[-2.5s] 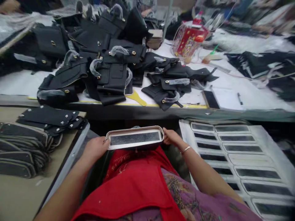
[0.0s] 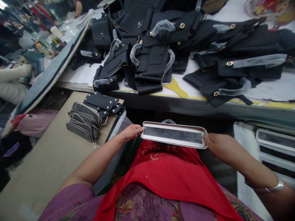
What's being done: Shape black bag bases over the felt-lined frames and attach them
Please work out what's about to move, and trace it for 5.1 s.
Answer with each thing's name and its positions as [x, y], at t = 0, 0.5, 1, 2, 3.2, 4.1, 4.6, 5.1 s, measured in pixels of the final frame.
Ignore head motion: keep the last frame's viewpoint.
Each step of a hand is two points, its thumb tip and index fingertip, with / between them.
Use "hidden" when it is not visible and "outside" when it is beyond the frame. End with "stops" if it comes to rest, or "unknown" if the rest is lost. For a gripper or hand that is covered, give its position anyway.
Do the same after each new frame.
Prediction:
left hand: [146, 127]/[140, 132] [148, 130]/[141, 135] [148, 128]/[141, 134] [147, 128]/[144, 127] [177, 132]/[182, 131] [153, 128]/[160, 127] [146, 128]/[153, 126] [175, 149]/[176, 147]
right hand: [204, 136]/[208, 147] [206, 140]/[213, 150] [209, 136]/[212, 146] [202, 135]/[213, 141] [197, 132]/[200, 134] [166, 126]/[169, 126] [168, 126]/[171, 125] [197, 153]/[194, 152]

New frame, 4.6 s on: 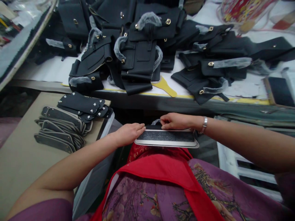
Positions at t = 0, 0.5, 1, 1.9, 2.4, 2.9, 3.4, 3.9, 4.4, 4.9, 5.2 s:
black bag with felt-lined base frame: [164, 136] [162, 138] [166, 138] [162, 132] [161, 132] [159, 132] [162, 136] [161, 133] [157, 131] [162, 135] [165, 137]
left hand: [138, 133]/[145, 129] [171, 151]/[172, 149] [171, 145]/[168, 144] [160, 138]/[161, 138] [144, 136]/[143, 137] [138, 133]/[140, 133] [144, 143]/[143, 143] [142, 138]/[142, 139] [135, 137]/[134, 138] [135, 139]/[136, 137] [137, 142]/[142, 127]
right hand: [162, 129]/[164, 127] [191, 153]/[189, 152] [189, 145]/[198, 145] [168, 139]/[165, 145] [157, 138]/[152, 144] [145, 137]/[140, 144] [152, 142]/[147, 148] [148, 140]/[144, 146] [141, 136]/[136, 143] [139, 139]/[133, 150] [162, 101]/[163, 105]

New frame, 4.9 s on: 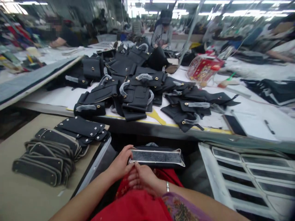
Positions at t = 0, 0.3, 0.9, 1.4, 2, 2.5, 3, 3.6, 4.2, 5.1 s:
black bag with felt-lined base frame: [156, 158] [158, 160] [160, 158] [158, 161] [160, 165] [163, 164] [163, 165] [163, 168] [164, 168] [161, 163]
yellow plastic scraper: [156, 117] [156, 117] [157, 118] [209, 163] [183, 156] [186, 159] [187, 163] [188, 167] [188, 166] [176, 151]
left hand: [132, 162]/[133, 160] [133, 166]/[138, 151] [152, 170]/[153, 148] [179, 175]/[175, 153] [187, 176]/[179, 159] [181, 139]/[184, 155] [182, 149]/[179, 155] [182, 156]/[177, 163] [180, 156]/[175, 162] [167, 156]/[164, 155]
right hand: [135, 163]/[129, 175] [155, 129]/[155, 131] [163, 125]/[164, 119] [213, 167]/[206, 165] [182, 149]/[183, 151] [183, 146]/[184, 152] [180, 148]/[182, 153] [180, 153]/[181, 156] [178, 152]/[180, 156] [162, 150]/[165, 151]

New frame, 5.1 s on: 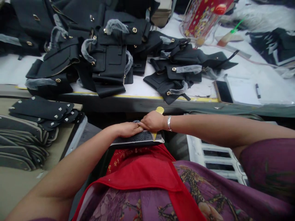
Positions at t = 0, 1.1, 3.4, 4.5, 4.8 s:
black bag with felt-lined base frame: [137, 138] [133, 136] [133, 138] [131, 138] [131, 138]
yellow plastic scraper: [156, 124] [163, 130] hidden [169, 146] [170, 146]
left hand: [143, 130]/[142, 130] [155, 141]/[157, 122] [159, 145]/[158, 126] [154, 142]/[158, 123] [160, 148]/[157, 124]
right hand: [138, 125]/[144, 125] [161, 125]/[152, 131] unknown

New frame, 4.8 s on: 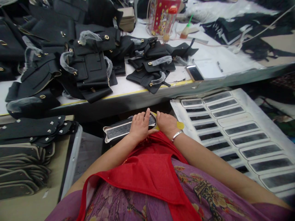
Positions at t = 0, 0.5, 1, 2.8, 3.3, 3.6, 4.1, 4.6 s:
black bag with felt-lined base frame: [129, 128] [130, 127] [129, 127] [126, 125] [127, 125] [125, 128] [121, 127] [122, 130]
yellow plastic scraper: [164, 125] [161, 115] [160, 99] [113, 115] [119, 117] [124, 117] [132, 141] [119, 152]
left hand: [156, 129]/[148, 109] [156, 124]/[148, 106] [145, 124]/[135, 108] unknown
right hand: [158, 114]/[160, 117] [151, 109]/[153, 111] [151, 92]/[155, 96] [100, 129]/[110, 126] [105, 126]/[117, 124] [111, 122]/[121, 121] [125, 129]/[126, 131] [117, 146]/[121, 150]

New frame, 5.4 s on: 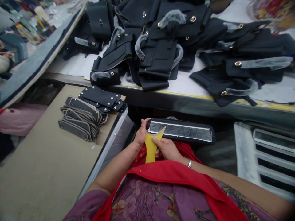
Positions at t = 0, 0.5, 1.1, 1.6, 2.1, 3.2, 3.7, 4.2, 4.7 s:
black bag with felt-lined base frame: [180, 131] [181, 133] [186, 134] [182, 139] [183, 136] stops
yellow plastic scraper: [152, 144] [147, 145] [146, 144] [194, 109] [187, 92] stops
black studded base panel: [74, 130] [74, 130] [74, 130] [74, 130] [74, 130] [74, 130] [69, 129] [20, 157] [172, 145]
left hand: [143, 119]/[152, 120] [153, 118]/[154, 122] [167, 123]/[163, 117] [142, 117]/[151, 118] [156, 126]/[156, 123] [127, 125]/[116, 108] [79, 139]/[78, 135] [38, 175]/[31, 166] [150, 141]/[150, 135]
right hand: [151, 138]/[153, 145] [150, 140]/[148, 144] [153, 139]/[150, 140] [205, 109]/[200, 117] [189, 84]/[196, 84] unknown

